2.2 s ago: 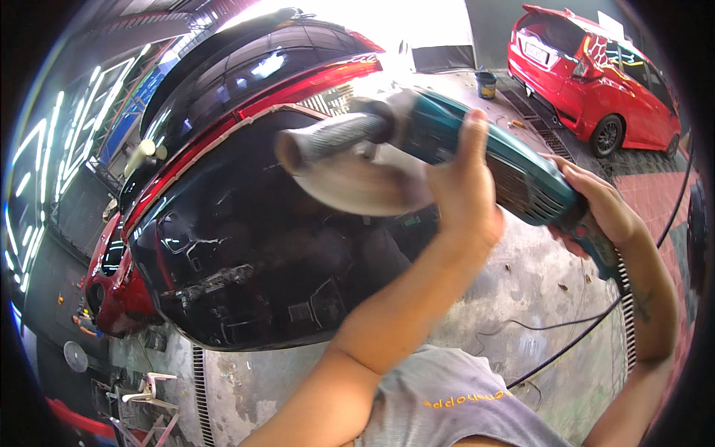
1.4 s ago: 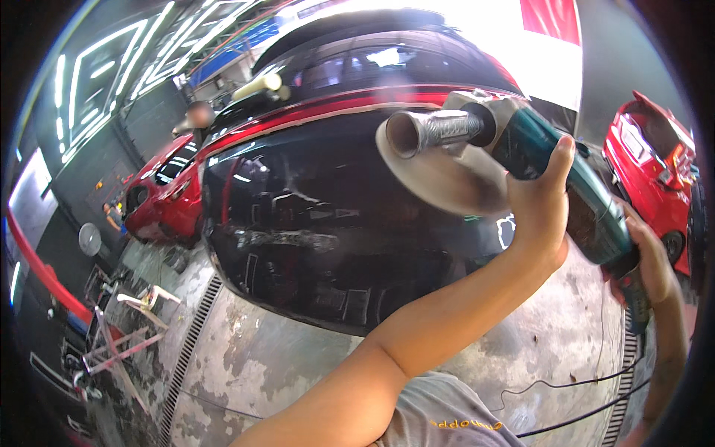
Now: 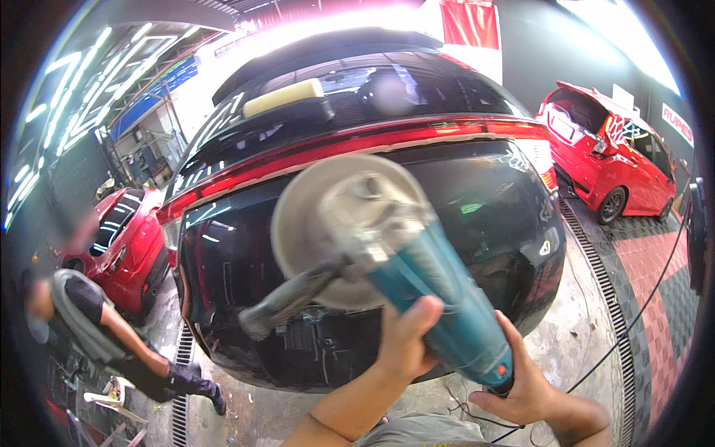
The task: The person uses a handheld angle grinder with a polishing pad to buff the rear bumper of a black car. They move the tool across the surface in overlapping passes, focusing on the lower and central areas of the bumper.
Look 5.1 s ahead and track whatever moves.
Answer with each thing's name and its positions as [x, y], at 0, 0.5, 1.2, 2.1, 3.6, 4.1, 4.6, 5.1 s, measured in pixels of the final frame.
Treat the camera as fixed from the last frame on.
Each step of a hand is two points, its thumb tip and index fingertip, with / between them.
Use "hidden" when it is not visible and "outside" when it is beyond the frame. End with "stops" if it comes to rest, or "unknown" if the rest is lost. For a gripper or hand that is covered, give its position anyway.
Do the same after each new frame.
teal angle grinder polisher: [408, 268] [518, 270] [325, 313] [441, 285] [278, 313] [372, 312] [514, 277] [515, 273]
left hand: [429, 291]/[452, 265] [536, 309]/[523, 284] [342, 365]/[362, 329] [409, 387]/[411, 336] [250, 393]/[246, 350] [304, 393]/[297, 341] [442, 368]/[424, 323] [457, 374]/[433, 321]
right hand: [481, 390]/[504, 307] [489, 382]/[524, 337] [345, 406]/[386, 363] [371, 389]/[430, 362] [239, 340]/[307, 305] [335, 335]/[387, 307] [506, 281]/[509, 270] [521, 273]/[521, 259]

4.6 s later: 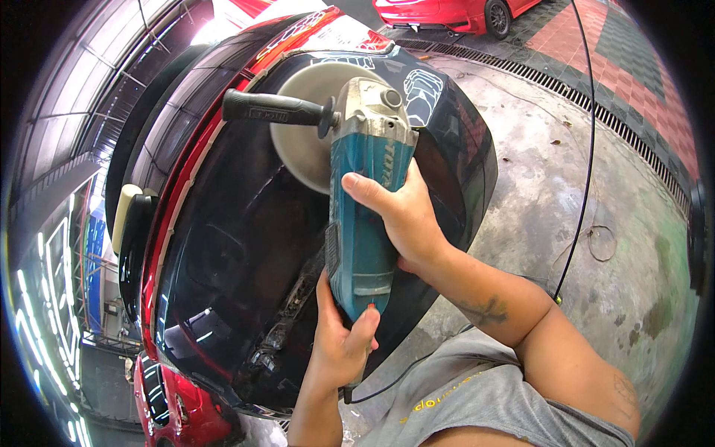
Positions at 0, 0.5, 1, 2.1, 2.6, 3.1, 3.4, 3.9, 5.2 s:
teal angle grinder polisher: [369, 165] [365, 161] [374, 146] [405, 112] [422, 95] [298, 181] [380, 132] [312, 166] [319, 156]
left hand: [374, 314]/[339, 278] [395, 309]/[344, 270] [391, 295]/[344, 256] [464, 261]/[365, 235] [461, 216]/[393, 200] [365, 341]/[296, 297] [412, 276]/[353, 220] [372, 329]/[299, 278] [386, 306]/[318, 260]
right hand: [340, 186]/[363, 162] [344, 164]/[365, 141] [366, 136]/[374, 128] [405, 94]/[392, 109] [408, 74]/[397, 90] [279, 188]/[313, 154] [376, 111]/[371, 120] [295, 167]/[313, 149] [310, 144]/[327, 131]

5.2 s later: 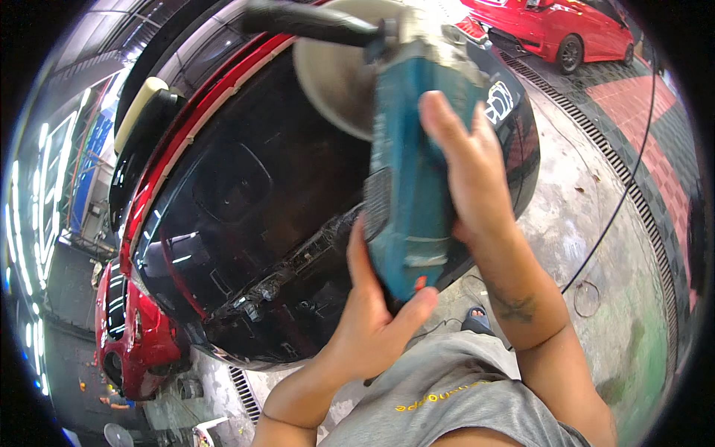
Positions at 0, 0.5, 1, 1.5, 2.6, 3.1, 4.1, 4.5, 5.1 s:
teal angle grinder polisher: [419, 112] [222, 274] [341, 164] [383, 117] [287, 238] [242, 287] [287, 252] [186, 316] [308, 155]
left hand: [424, 293]/[362, 220] [273, 394]/[249, 346] [357, 334]/[316, 266] [420, 300]/[351, 240] [314, 366]/[267, 312] [257, 377]/[212, 326] [319, 370]/[270, 310] [264, 386]/[255, 381] [362, 338]/[313, 233]
right hand: [430, 96]/[430, 90] [193, 324]/[251, 222] [319, 174]/[364, 129] [375, 125]/[411, 86] [245, 288]/[292, 210] [213, 333]/[249, 267] [256, 293]/[306, 219] [172, 354]/[195, 281] [333, 115]/[344, 119]

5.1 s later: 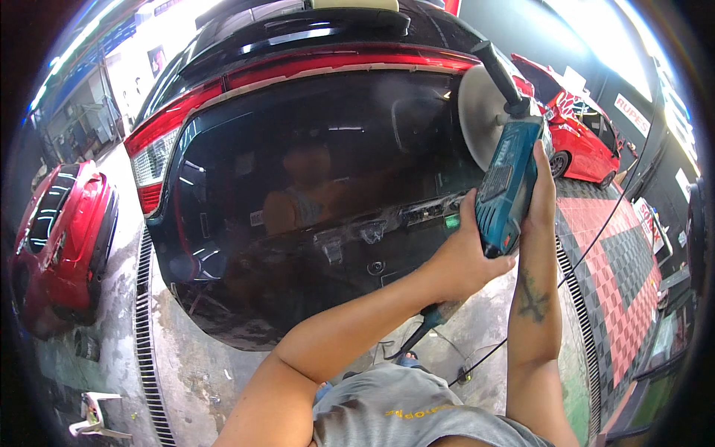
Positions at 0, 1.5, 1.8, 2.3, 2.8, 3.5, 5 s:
teal angle grinder polisher: [514, 151] [373, 213] [226, 265] [381, 235] [503, 198] [566, 190] [562, 189]
left hand: [507, 266]/[464, 196] [386, 355]/[337, 306] [270, 380]/[249, 347] [328, 362]/[302, 290] [452, 308]/[430, 232] [560, 240]/[533, 208] [559, 225]/[531, 208]
right hand: [535, 144]/[515, 145] [358, 241]/[410, 167] [203, 295]/[276, 208] [373, 253]/[409, 222] [518, 199]/[509, 190] [571, 182]/[560, 181] [570, 174]/[555, 176]

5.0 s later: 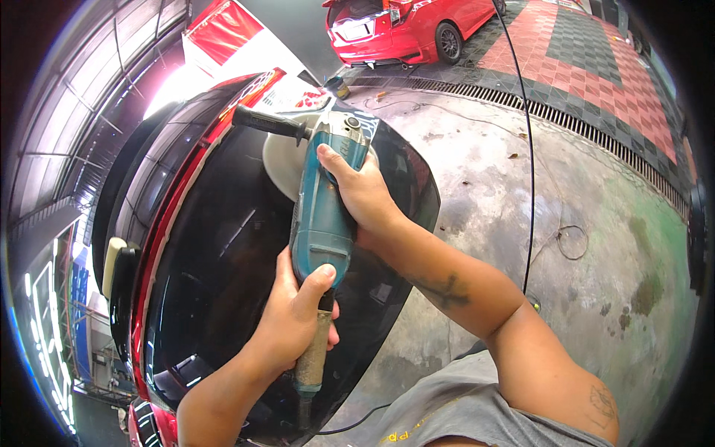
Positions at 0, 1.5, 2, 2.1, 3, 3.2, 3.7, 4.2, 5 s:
teal angle grinder polisher: [330, 179] [357, 98] [354, 111] [353, 103] [247, 273] [261, 277] [260, 230] [408, 117] [421, 137]
left hand: [331, 265]/[313, 255] [387, 157]/[361, 172] [396, 183]/[348, 190] [395, 166]/[352, 177] [351, 345]/[308, 330] [283, 341]/[294, 306] [290, 234]/[283, 210] [439, 93]/[428, 103] [450, 102]/[429, 113]
right hand: [320, 147]/[335, 150] [347, 81]/[347, 96] [350, 92]/[351, 103] [344, 86]/[345, 98] [297, 342]/[281, 269] [311, 340]/[299, 261] [390, 229]/[364, 238] [488, 94]/[477, 124] [484, 98]/[476, 129]

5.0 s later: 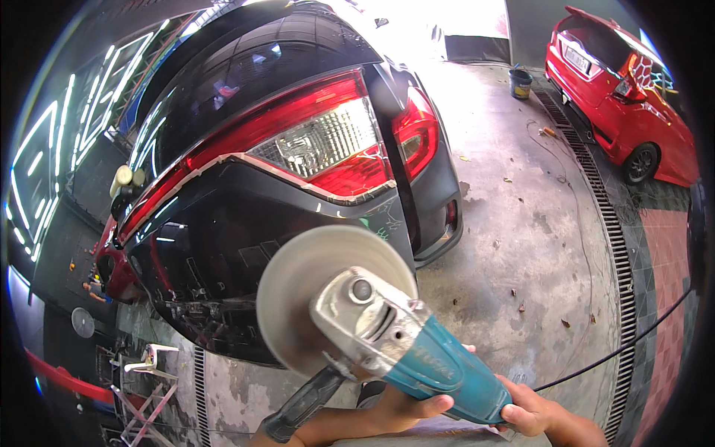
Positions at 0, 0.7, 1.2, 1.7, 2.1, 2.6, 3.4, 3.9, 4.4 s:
teal angle grinder polisher: [413, 352] [473, 284] [400, 305] [428, 280] [257, 182] [119, 244] [118, 289] [303, 216] [330, 245]
left hand: [452, 398]/[458, 345] [522, 342]/[505, 306] [449, 379]/[453, 321] [484, 347]/[463, 298] [236, 225]/[287, 186] [94, 259]/[114, 230] [83, 287]/[90, 264] [209, 319]/[261, 260] [245, 345]/[308, 256]
right hand: [505, 411]/[482, 388] [574, 361]/[534, 372] [530, 388]/[494, 371] [543, 364]/[506, 364] [519, 225]/[468, 314] [150, 295]/[197, 341] [147, 297]/[175, 323] outside/[480, 438] [497, 440]/[448, 446]

